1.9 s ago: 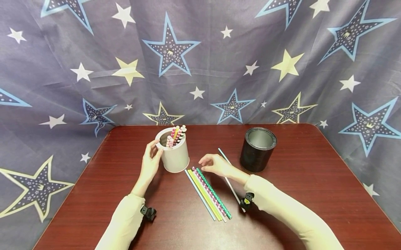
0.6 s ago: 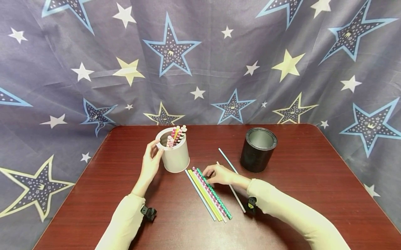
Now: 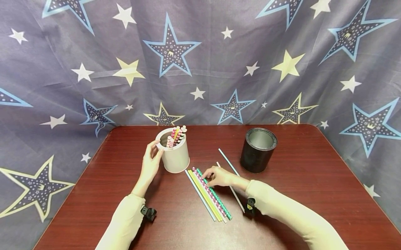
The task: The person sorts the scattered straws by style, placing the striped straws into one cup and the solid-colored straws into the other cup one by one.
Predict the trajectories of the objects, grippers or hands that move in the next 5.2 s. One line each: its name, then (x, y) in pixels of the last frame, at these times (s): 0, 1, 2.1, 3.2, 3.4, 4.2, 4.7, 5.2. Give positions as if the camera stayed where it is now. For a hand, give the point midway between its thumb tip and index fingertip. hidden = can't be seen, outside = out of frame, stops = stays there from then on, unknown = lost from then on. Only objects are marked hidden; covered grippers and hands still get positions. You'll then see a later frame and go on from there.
green polka-dot straw: (214, 194) (218, 191) (215, 183) (212, 166) (211, 160) (205, 143) (203, 131) (196, 127)
right hand: (201, 182) (202, 181) (203, 169) (204, 151) (205, 146) (205, 132) (205, 124) (198, 122)

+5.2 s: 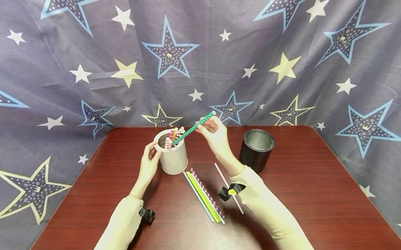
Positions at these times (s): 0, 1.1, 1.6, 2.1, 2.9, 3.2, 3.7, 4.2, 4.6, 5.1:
green polka-dot straw: (194, 128) (184, 133) (177, 139) stops
right hand: (196, 124) (181, 128) (178, 133) (186, 149) (193, 167) (194, 172) (196, 180) (196, 183) stops

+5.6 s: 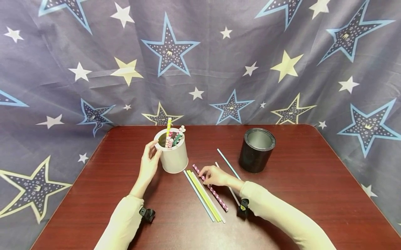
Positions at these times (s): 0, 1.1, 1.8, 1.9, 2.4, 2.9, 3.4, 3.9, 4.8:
magenta polka-dot straw: (211, 188) (207, 181) (206, 172) (206, 170) (204, 163) (202, 149) (199, 135) (195, 127) (186, 131)
right hand: (198, 179) (198, 169) (200, 161) (200, 159) (201, 154) (200, 143) (198, 131) (195, 124) (184, 127)

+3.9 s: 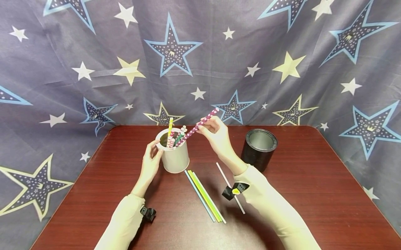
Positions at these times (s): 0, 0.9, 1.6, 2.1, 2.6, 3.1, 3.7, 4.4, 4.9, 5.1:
magenta polka-dot straw: (197, 127) (188, 131) (174, 141) hidden hidden hidden hidden hidden hidden hidden
left hand: (158, 144) (158, 144) (156, 146) (156, 154) (170, 163) (186, 172) (193, 187) (196, 193) stops
right hand: (196, 124) (186, 127) (199, 140) (217, 144) (241, 144) (259, 145) (264, 147) (263, 150) stops

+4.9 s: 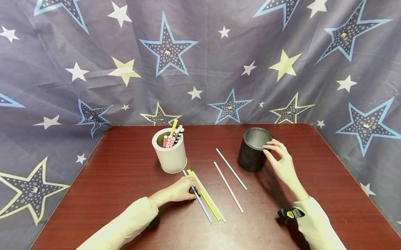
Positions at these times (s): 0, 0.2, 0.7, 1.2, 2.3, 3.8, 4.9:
solid blue straw: (197, 197) (197, 196) (198, 195) (197, 195) (204, 179) (225, 143) (244, 119)
left hand: (194, 195) (194, 195) (194, 196) (194, 195) (200, 179) (221, 144) (240, 121)

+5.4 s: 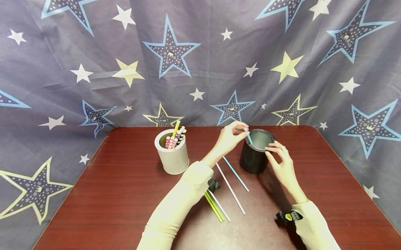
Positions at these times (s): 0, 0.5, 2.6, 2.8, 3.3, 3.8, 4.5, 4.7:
left hand: (244, 130) (233, 143) (200, 187) (199, 188) (199, 191) (198, 193) stops

